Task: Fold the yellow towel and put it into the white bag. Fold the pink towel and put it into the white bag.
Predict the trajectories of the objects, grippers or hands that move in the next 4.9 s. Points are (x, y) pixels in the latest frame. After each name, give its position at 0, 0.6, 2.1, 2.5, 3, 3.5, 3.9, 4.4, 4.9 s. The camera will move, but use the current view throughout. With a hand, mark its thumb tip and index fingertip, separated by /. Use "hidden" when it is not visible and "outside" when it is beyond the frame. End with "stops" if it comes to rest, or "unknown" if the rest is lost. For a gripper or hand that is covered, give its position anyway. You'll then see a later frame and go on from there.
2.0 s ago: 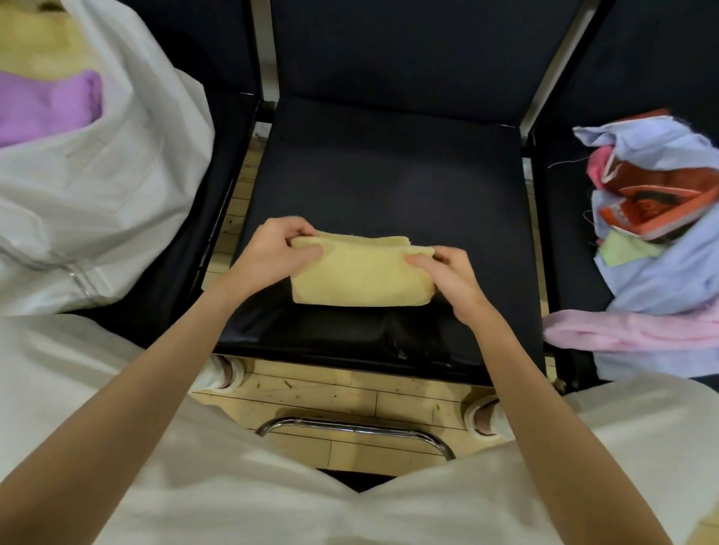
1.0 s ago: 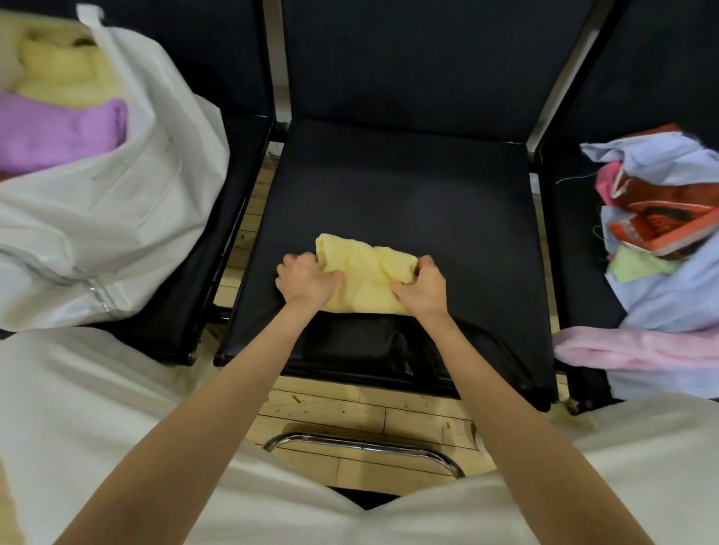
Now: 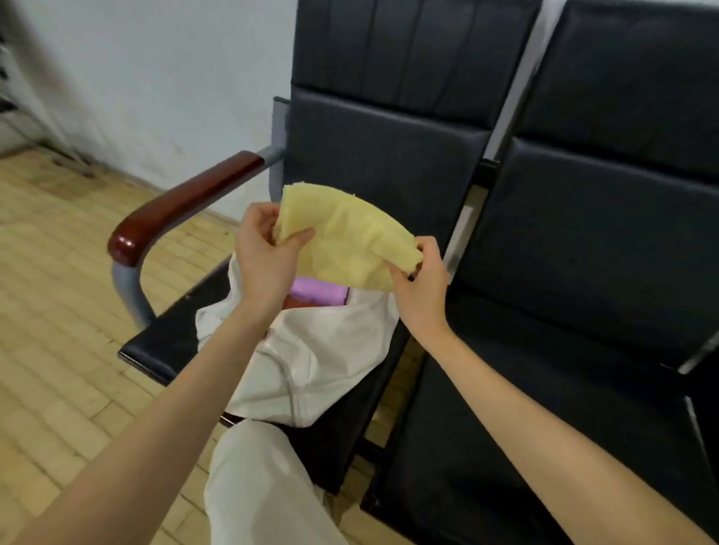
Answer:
pale yellow towel: (346, 238) (323, 266) hidden hidden hidden hidden (284, 244) stops
pink striped towel: outside outside outside outside outside outside outside (627, 528) (635, 526)
left hand: (314, 228)/(286, 210) (284, 235)/(270, 221) outside outside outside outside (477, 420)/(476, 412) (520, 446)/(525, 429) (528, 420)/(527, 418)
right hand: (390, 256)/(401, 253) (334, 263)/(354, 248) outside outside outside outside (573, 469)/(597, 449) (614, 511)/(611, 486) (659, 522)/(653, 509)

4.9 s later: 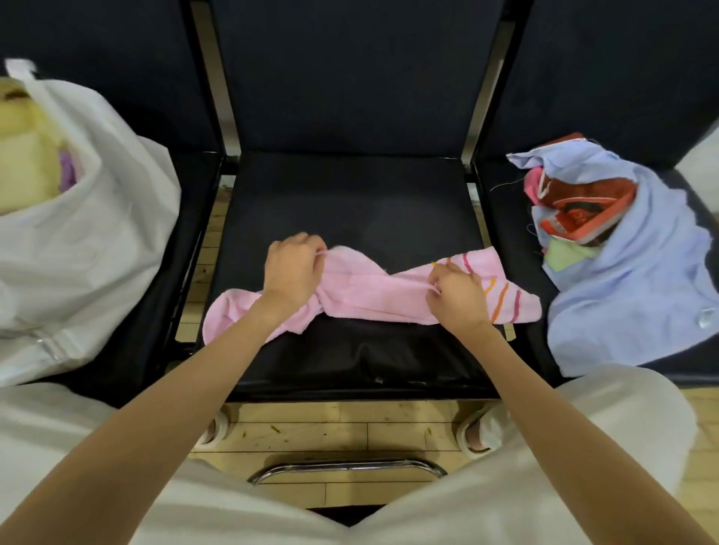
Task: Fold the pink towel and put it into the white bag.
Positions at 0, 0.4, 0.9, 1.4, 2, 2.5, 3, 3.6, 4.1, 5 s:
pink striped towel: (368, 292) (357, 302) (370, 301) (376, 301) (347, 273) (322, 285) (283, 260) (314, 270) (306, 297) (287, 304)
left hand: (317, 251)/(320, 250) (253, 276)/(249, 276) (311, 265)/(317, 239) (351, 261)/(347, 268) (255, 166)/(253, 164) (219, 206)/(213, 212) (176, 44)/(211, 80) (212, 89)/(244, 106) (250, 210)/(270, 207) (174, 275)/(180, 294)
right hand: (436, 284)/(434, 277) (411, 317)/(407, 298) (425, 298)/(420, 297) (425, 308)/(421, 306) (441, 293)/(437, 287) (466, 296)/(461, 291) (409, 294)/(392, 295) (445, 238)/(435, 233) (327, 321)/(338, 328) (374, 299)/(368, 304)

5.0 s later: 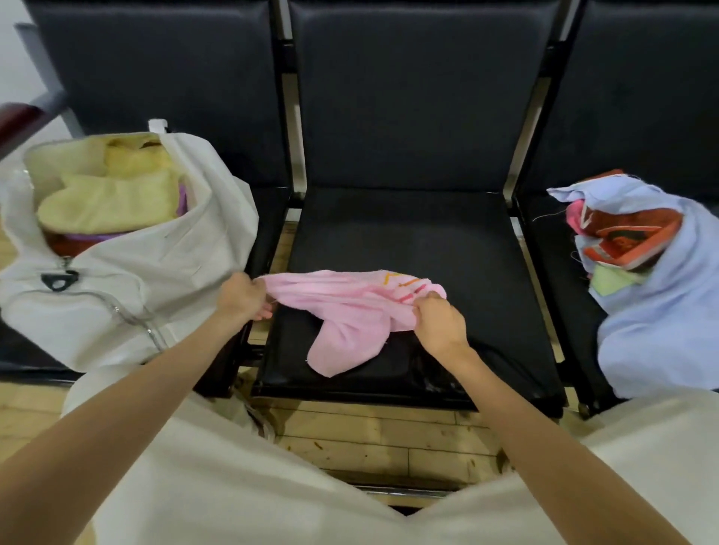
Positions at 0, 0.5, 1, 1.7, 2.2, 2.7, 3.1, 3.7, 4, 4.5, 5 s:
pink striped towel: (351, 309) (368, 291) (365, 233) (374, 220) (371, 218) (384, 209) (433, 122) (396, 272) (390, 285) (390, 290) (389, 281)
left hand: (257, 282)/(260, 299) (267, 226)/(269, 229) (239, 119)/(242, 120) (215, 71)/(220, 88) (196, 65)/(203, 81) (238, 44)/(249, 53) (290, 8)/(306, 26) (281, 311)/(292, 311) (277, 337)/(287, 339) (377, 380)/(383, 359) (460, 350)/(461, 342)
right hand: (426, 311)/(420, 317) (469, 269)/(467, 262) (491, 195)/(490, 191) (488, 170)/(502, 169) (501, 176)/(508, 152) (541, 122)/(522, 121) (588, 60)/(566, 67) (485, 313)/(470, 314) (470, 354)/(466, 346) (467, 372)/(462, 366) (493, 343)/(492, 326)

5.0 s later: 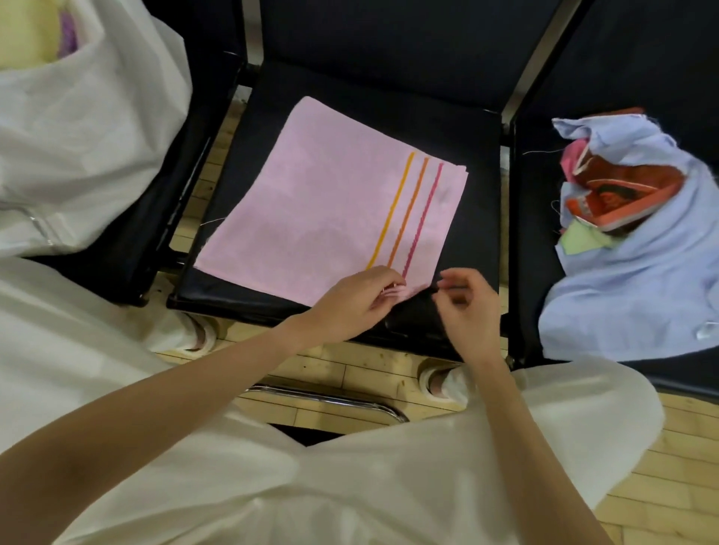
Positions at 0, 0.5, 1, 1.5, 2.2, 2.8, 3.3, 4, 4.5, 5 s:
pink striped towel: (335, 205) (330, 207) (321, 211) (298, 216) (301, 206) (310, 208) (315, 236) (326, 225) (322, 225) (316, 241)
left hand: (398, 295)/(403, 286) (377, 290)/(379, 289) (339, 291)/(327, 286) (238, 264)/(230, 266) (225, 259)/(227, 244) (265, 300)/(264, 274) (271, 276)/(276, 274) (284, 222)/(276, 210) (273, 276)/(292, 253) (277, 263)/(282, 263)
right hand: (437, 292)/(441, 274) (449, 179)/(464, 182) (417, 139)/(422, 140) (317, 115)/(319, 117) (313, 266)/(307, 258) (316, 291)/(312, 286) (356, 282)/(361, 297) (363, 236)/(376, 243) (343, 285)/(344, 260) (365, 270)/(377, 283)

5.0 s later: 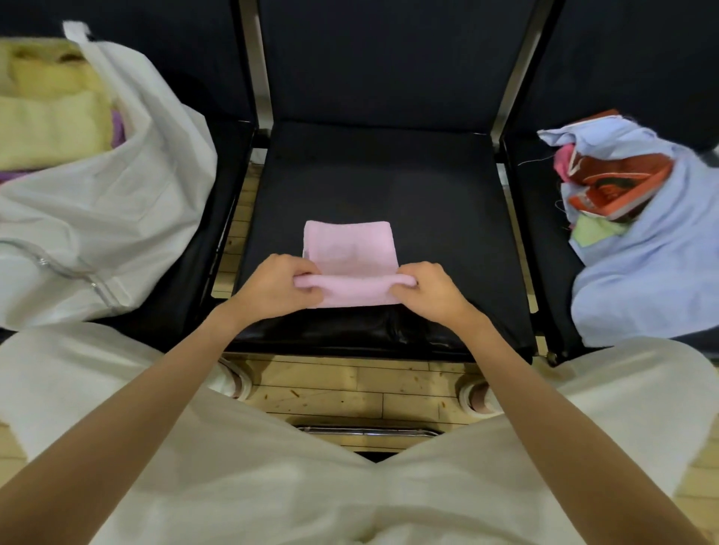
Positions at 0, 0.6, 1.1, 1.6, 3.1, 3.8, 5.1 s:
pink striped towel: (351, 266) (354, 271) (351, 274) (238, 191) (137, 112) (112, 101) (108, 109)
left hand: (318, 292)/(322, 291) (323, 261)/(295, 227) (328, 268)/(305, 273) (131, 165)/(104, 157) (11, 60)/outside outside outside
right hand: (398, 288)/(412, 297) (393, 244)/(396, 263) (382, 264)/(391, 274) (239, 179)/(259, 166) (96, 58)/(101, 43) (25, 69)/(12, 46) (42, 88)/(57, 90)

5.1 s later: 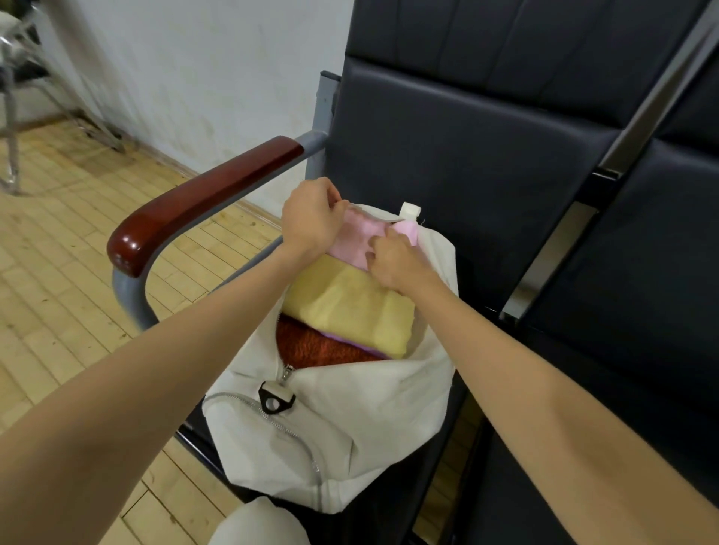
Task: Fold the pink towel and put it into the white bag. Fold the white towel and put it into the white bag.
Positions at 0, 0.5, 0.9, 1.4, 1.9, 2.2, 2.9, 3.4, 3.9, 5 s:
pink striped towel: (362, 236) (368, 239) (363, 241) (370, 244) (384, 252) stops
left hand: (341, 191)/(337, 195) (406, 274)/(405, 246) (404, 277)/(414, 253) (408, 297)/(405, 273) (697, 473)/(682, 413) outside outside outside outside outside
right hand: (370, 254)/(372, 252) (437, 285)/(428, 269) (450, 257)/(441, 239) (483, 325)/(474, 293) outside outside outside outside unknown

